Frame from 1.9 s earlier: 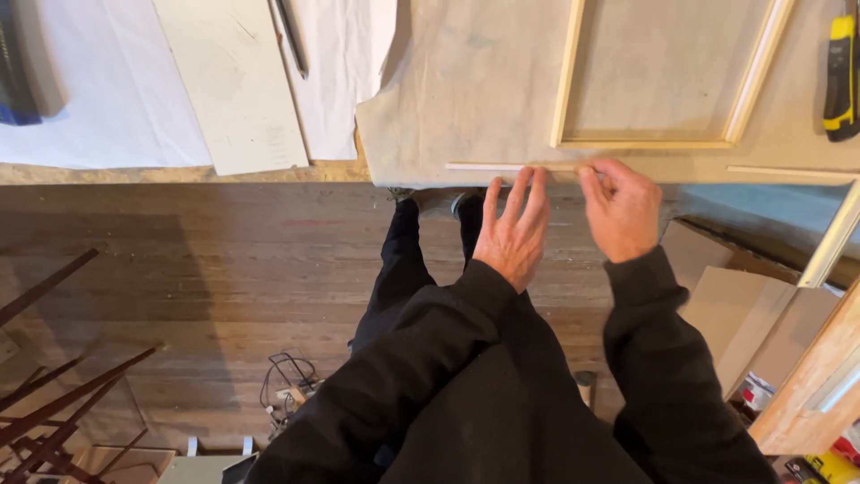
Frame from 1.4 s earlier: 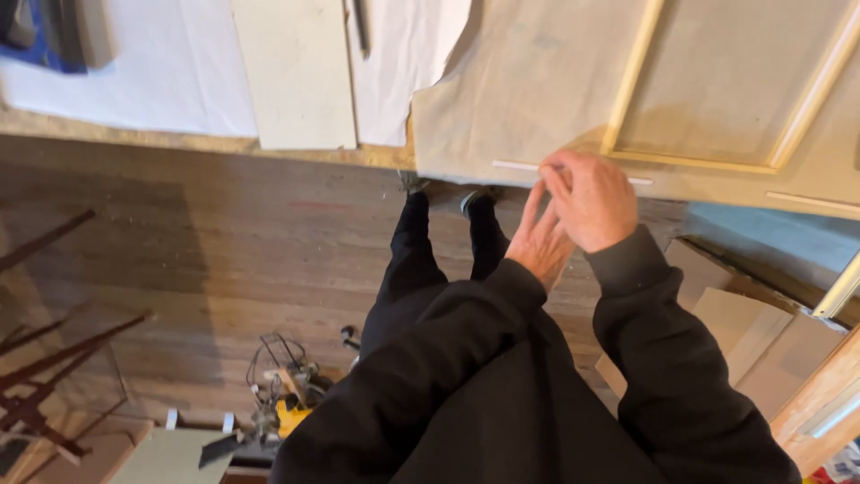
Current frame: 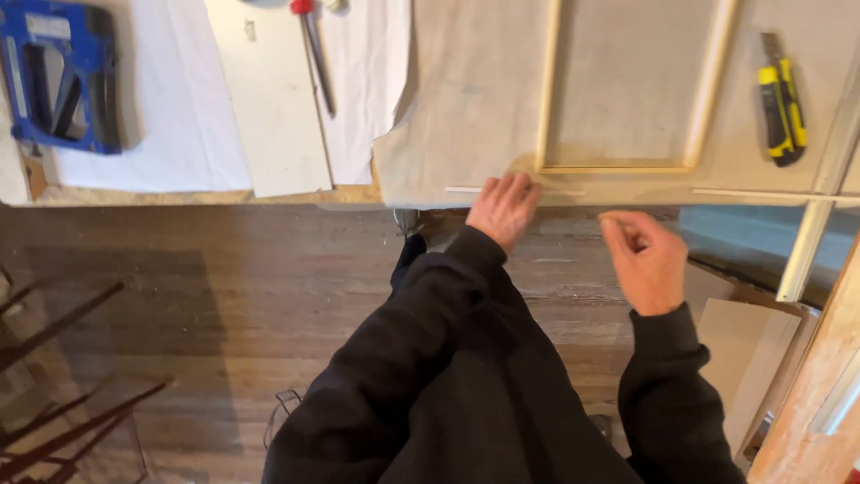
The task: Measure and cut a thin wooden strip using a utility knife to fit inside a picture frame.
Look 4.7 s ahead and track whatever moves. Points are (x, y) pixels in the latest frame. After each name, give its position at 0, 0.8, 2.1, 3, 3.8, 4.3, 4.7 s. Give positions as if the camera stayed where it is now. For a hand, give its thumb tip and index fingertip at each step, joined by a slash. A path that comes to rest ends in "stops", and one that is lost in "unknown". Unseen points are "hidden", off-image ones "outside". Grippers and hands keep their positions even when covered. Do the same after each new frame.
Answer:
short thin wooden strip: (516, 191) (343, 313) (177, 382) (202, 373) (259, 341) (253, 322) (220, 337)
left hand: (530, 192)/(533, 191) (364, 304)/(355, 273) (198, 379)/(162, 358) (217, 365)/(190, 339) (253, 339)/(245, 321) (258, 325)/(250, 309) (266, 349)/(267, 327)
right hand: (606, 225)/(605, 217) (327, 301)/(322, 304) (168, 367)/(150, 367) (182, 351)/(162, 353) (370, 211)/(385, 198) (298, 366)/(294, 348) (257, 391)/(246, 390)

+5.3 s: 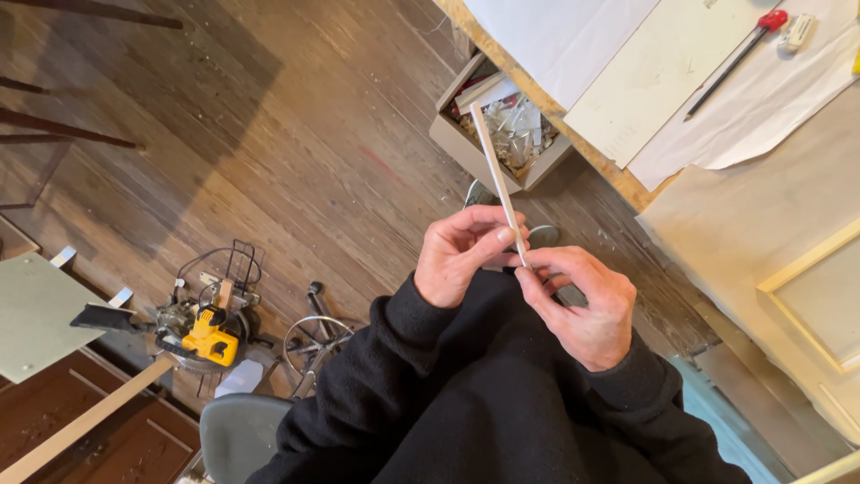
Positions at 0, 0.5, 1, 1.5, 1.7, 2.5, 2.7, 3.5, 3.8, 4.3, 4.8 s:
short thin wooden strip: (501, 187) (500, 181) (505, 190) (410, 199) (420, 207) (453, 228) (472, 227) (793, 367) (800, 352) (810, 331) (799, 327)
left hand: (509, 232)/(515, 217) (509, 227)/(515, 213) (505, 220)/(511, 204) (419, 225)/(418, 210) (430, 236)/(428, 222) (456, 249)/(458, 238) (468, 251)/(471, 239) (785, 361)/(781, 358) (857, 402)/outside (777, 351)/(816, 327) (764, 347)/(803, 318)
right hand: (520, 265)/(528, 256) (522, 259)/(522, 250) (527, 244)/(525, 243) (540, 180)/(545, 180) (548, 175)/(558, 174) (541, 188)/(550, 186) (532, 219)/(538, 214) (840, 425)/(848, 416) outside (850, 372)/(850, 366) (834, 364)/(833, 357)

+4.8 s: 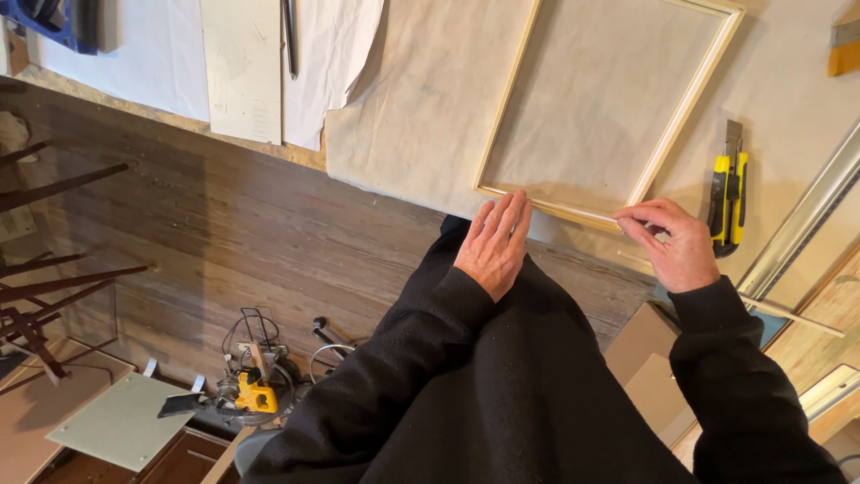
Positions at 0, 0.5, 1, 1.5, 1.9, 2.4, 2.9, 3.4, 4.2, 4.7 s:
light wooden picture frame: (609, 102) (609, 102) (609, 102) (609, 102) (609, 102) (609, 102) (609, 102) (609, 102) (597, 122) (606, 133)
left hand: (516, 243)/(526, 199) (547, 201)/(556, 204) (557, 189)/(552, 206) (554, 188)/(550, 205) (552, 190)/(547, 205) (499, 188)/(505, 198) (506, 187)/(503, 192) (513, 189)/(519, 194) (556, 255)/(536, 224) (612, 56)/outside
right hand: (621, 227)/(619, 219) (608, 218)/(609, 214) (602, 227)/(607, 211) (601, 225)/(605, 217) (603, 224)/(604, 217) (601, 223)/(602, 216) (534, 216)/(534, 192) (603, 222)/(601, 214) (649, 32)/(657, 1) (603, 268)/(595, 254)

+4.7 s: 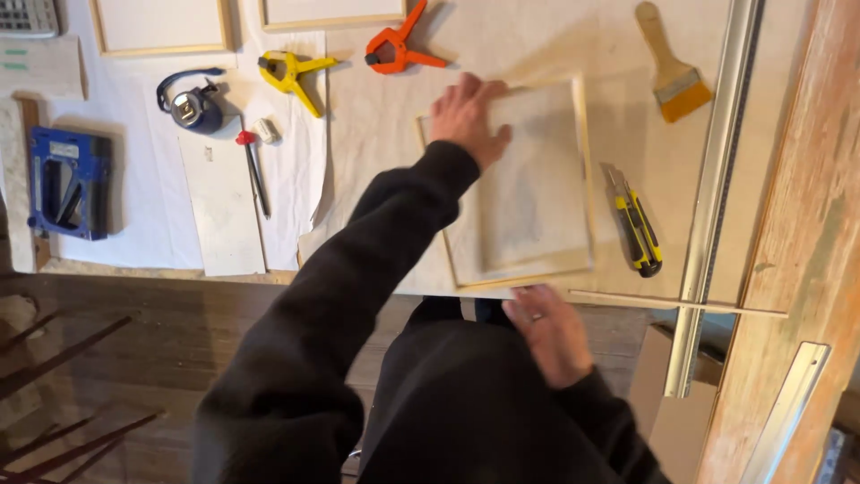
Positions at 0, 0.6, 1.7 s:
light wooden picture frame: (508, 188) (497, 195) (484, 196)
left hand: (500, 130)/(503, 89) (490, 141)/(499, 104) (393, 398)/(397, 385)
right hand: (544, 296)/(535, 286) (515, 295)/(493, 290) (391, 421)/(402, 414)

